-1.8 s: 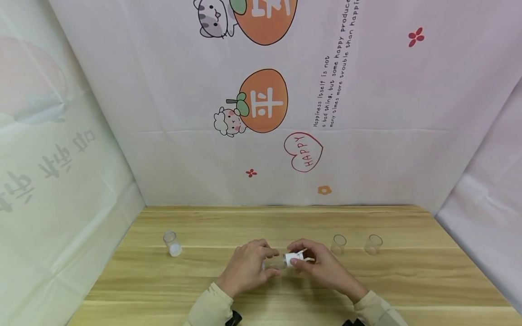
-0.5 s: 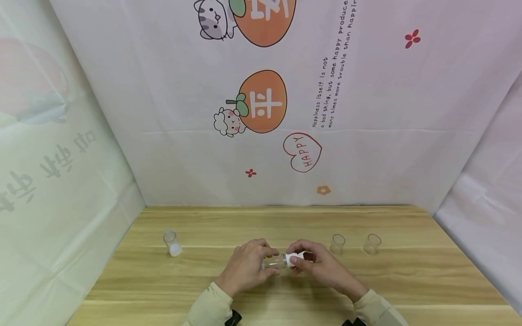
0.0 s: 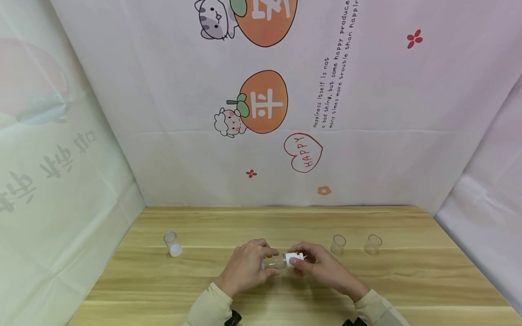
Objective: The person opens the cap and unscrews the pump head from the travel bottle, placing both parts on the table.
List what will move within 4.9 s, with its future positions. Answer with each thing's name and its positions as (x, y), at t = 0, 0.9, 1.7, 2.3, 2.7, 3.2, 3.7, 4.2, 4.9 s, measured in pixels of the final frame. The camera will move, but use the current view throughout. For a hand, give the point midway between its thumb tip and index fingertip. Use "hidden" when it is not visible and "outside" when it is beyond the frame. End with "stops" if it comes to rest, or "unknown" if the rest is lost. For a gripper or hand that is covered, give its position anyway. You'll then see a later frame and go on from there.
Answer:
clear travel bottle: (272, 262) (273, 262) (273, 261) (273, 261) (274, 262) (265, 261) (259, 255) (252, 248) (246, 246)
white pump head: (294, 259) (295, 258) (295, 258) (294, 256) (295, 258) (298, 257) (298, 258) (293, 260) (273, 263)
left hand: (284, 264) (284, 264) (284, 263) (284, 264) (284, 264) (276, 262) (268, 257) (264, 250) (256, 248)
right hand: (294, 258) (293, 259) (295, 260) (294, 260) (294, 260) (296, 259) (295, 259) (292, 261) (273, 264)

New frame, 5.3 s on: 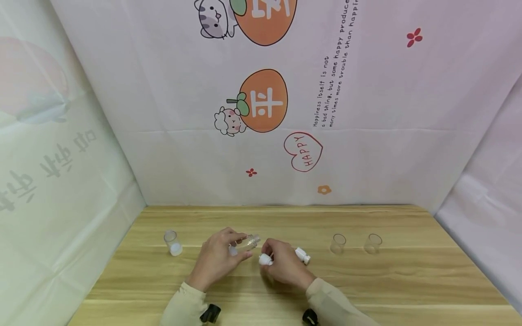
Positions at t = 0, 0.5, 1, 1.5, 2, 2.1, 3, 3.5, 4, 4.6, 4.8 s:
clear travel bottle: (244, 245) (243, 243) (239, 242) (231, 241) (226, 242) (226, 242) (221, 242) (216, 240) (212, 242) stops
white pump head: (266, 260) (261, 254) stops
left hand: (255, 246) (253, 245) (249, 242) (242, 241) (237, 242) (236, 242) (231, 241) (226, 238) (220, 238) (216, 239) (215, 240)
right hand: (268, 261) (265, 257) (262, 253) (261, 251) (261, 250) (261, 251) (264, 251) (270, 258) (277, 259) (282, 259) (284, 258)

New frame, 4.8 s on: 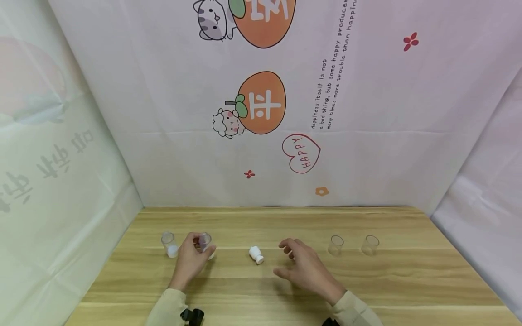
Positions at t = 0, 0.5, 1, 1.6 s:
left hand: (213, 241) (213, 242) (212, 237) (224, 231)
right hand: (282, 259) (286, 257) (298, 250) (308, 240)

